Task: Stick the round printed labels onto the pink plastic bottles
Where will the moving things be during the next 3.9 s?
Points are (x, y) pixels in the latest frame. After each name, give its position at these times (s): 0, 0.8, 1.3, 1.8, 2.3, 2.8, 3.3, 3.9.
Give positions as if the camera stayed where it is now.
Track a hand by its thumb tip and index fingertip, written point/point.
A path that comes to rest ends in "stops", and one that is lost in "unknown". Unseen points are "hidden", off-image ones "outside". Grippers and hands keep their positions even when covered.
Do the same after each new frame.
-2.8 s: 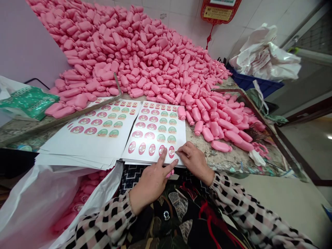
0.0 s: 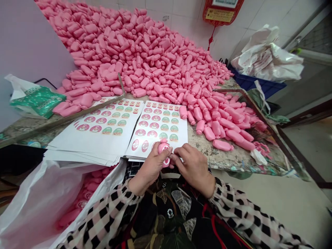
pink plastic bottle: (183, 112) (183, 111) (169, 161) (158, 164) (162, 166) stops
right hand: (174, 155)/(176, 156) (183, 118)/(183, 115) (175, 154)/(177, 153) (174, 145)/(172, 146) (171, 144)/(172, 144) (171, 146)/(171, 147) (172, 144)/(172, 145) (171, 148)/(171, 149)

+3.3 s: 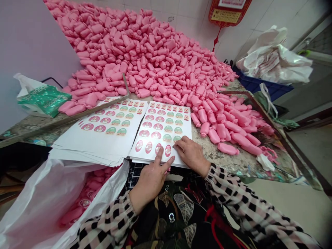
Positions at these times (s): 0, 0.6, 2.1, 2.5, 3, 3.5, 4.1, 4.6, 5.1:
pink plastic bottle: (169, 169) (168, 169) (168, 171) (155, 167) (165, 156) (164, 157) (128, 167) (87, 189) hidden
pink plastic bottle: (228, 149) (228, 149) (228, 149) (228, 149) (228, 149) (228, 149) (228, 149) (227, 146) (186, 166)
oval pink printed label: (168, 150) (168, 150) (172, 144) (174, 143) (167, 155) (165, 157) (127, 168) (85, 191) hidden
left hand: (165, 171)/(174, 157) (166, 170)/(174, 157) (166, 171)/(174, 157) (163, 165)/(163, 151) (162, 139)/(173, 141) (158, 138)/(172, 141) (135, 163)/(134, 150) (86, 180)/(89, 171) (165, 177)/(166, 155)
right hand: (176, 146)/(176, 146) (175, 150)/(175, 150) (176, 142)/(179, 144) (178, 141)/(181, 144) (171, 154)/(176, 156) (170, 154)/(173, 156) (203, 152)/(203, 149) (232, 153)/(227, 143) (197, 170)/(187, 160)

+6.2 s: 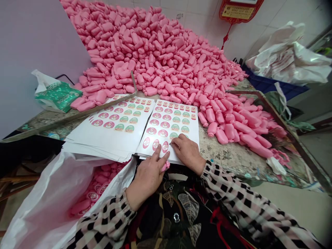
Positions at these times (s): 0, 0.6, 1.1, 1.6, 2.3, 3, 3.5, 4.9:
pink plastic bottle: (165, 166) (166, 167) (167, 166) (167, 167) (166, 167) (152, 165) (165, 155) hidden
oval pink printed label: (165, 147) (165, 147) (165, 147) (165, 147) (166, 144) (172, 139) (166, 153) hidden
left hand: (166, 166)/(171, 153) (164, 167)/(172, 153) (166, 165)/(172, 153) (166, 166)/(173, 151) (166, 166)/(172, 152) (153, 152)/(162, 151) (159, 136)/(174, 142) (90, 171)/(90, 157)
right hand: (172, 143)/(173, 144) (173, 144)/(172, 145) (173, 146)/(172, 147) (172, 146)/(172, 148) (169, 141)/(172, 142) (176, 139)/(178, 142) (172, 151)/(175, 154) (209, 134)/(211, 131)

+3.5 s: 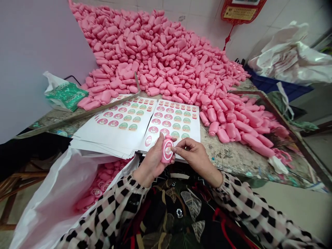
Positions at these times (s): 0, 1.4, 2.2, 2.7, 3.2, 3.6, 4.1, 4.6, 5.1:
pink plastic bottle: (214, 128) (214, 127) (158, 175) (157, 158) (157, 162) stops
left hand: (162, 133)/(176, 139) (96, 167)/(96, 153) (168, 181)/(171, 169) (158, 159)/(161, 148) (156, 162)/(163, 149) stops
right hand: (174, 148)/(177, 151) (210, 133)/(213, 130) (171, 161)/(163, 154) (166, 140)/(166, 140) (165, 141)/(165, 142) stops

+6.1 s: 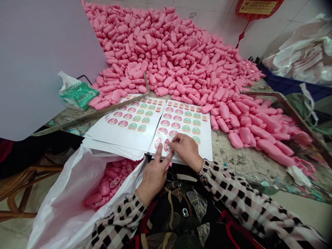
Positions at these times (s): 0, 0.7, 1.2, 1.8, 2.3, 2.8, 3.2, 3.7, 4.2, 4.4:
pink plastic bottle: (169, 165) (161, 166) (174, 155) (176, 157) (130, 156) hidden hidden hidden hidden hidden
pink plastic bottle: (207, 108) (207, 108) (207, 108) (207, 108) (207, 108) (208, 106) (198, 109) (168, 161) (158, 176) (150, 161)
oval pink printed label: (167, 145) (179, 139) (176, 154) (176, 158) (131, 155) hidden hidden hidden hidden hidden
left hand: (165, 166)/(173, 151) (162, 153)/(167, 149) (173, 138)/(184, 142) (180, 145)/(183, 143) (143, 153)/(138, 147) (116, 160)/(115, 157) (147, 152)/(148, 148) (169, 154)/(172, 150) (168, 170)/(168, 170) (162, 161)/(159, 162)
right hand: (169, 143)/(173, 144) (184, 139)/(187, 141) (182, 152)/(187, 154) (182, 153)/(185, 155) (205, 129)/(205, 129) (209, 111)/(206, 107) (198, 117)/(194, 108) (179, 151)/(175, 143) (165, 160)/(162, 155) (169, 145)/(166, 144)

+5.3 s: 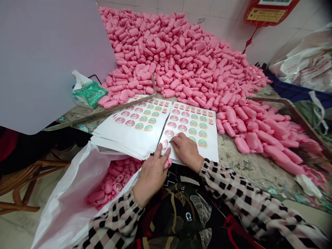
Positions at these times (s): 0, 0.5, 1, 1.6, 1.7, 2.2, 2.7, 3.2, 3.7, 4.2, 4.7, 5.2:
pink plastic bottle: (168, 163) (168, 164) (169, 164) (168, 164) (168, 164) (169, 164) (169, 164) (165, 165) (175, 154) (175, 155) stops
oval pink printed label: (165, 145) (165, 145) (165, 145) (165, 145) (165, 144) (165, 145) (165, 141) (176, 143) (178, 153) (177, 155) (178, 157) (178, 158)
left hand: (169, 163)/(171, 149) (169, 163)/(172, 149) (169, 163)/(172, 148) (168, 162)/(172, 148) (168, 162)/(171, 148) (168, 162)/(171, 149) (168, 163)/(171, 149) (170, 165)/(169, 150) (172, 136)/(183, 143) (173, 136)/(184, 145) (171, 136)/(186, 145) (173, 136)/(187, 146)
right hand: (172, 142)/(172, 143) (172, 144)/(171, 145) (173, 143)/(171, 146) (170, 143)/(171, 146) (168, 143)/(171, 146) (166, 141)/(171, 143) (168, 138)/(172, 139) (180, 142)/(183, 144) (185, 152)/(188, 153) (184, 154)/(186, 155) stops

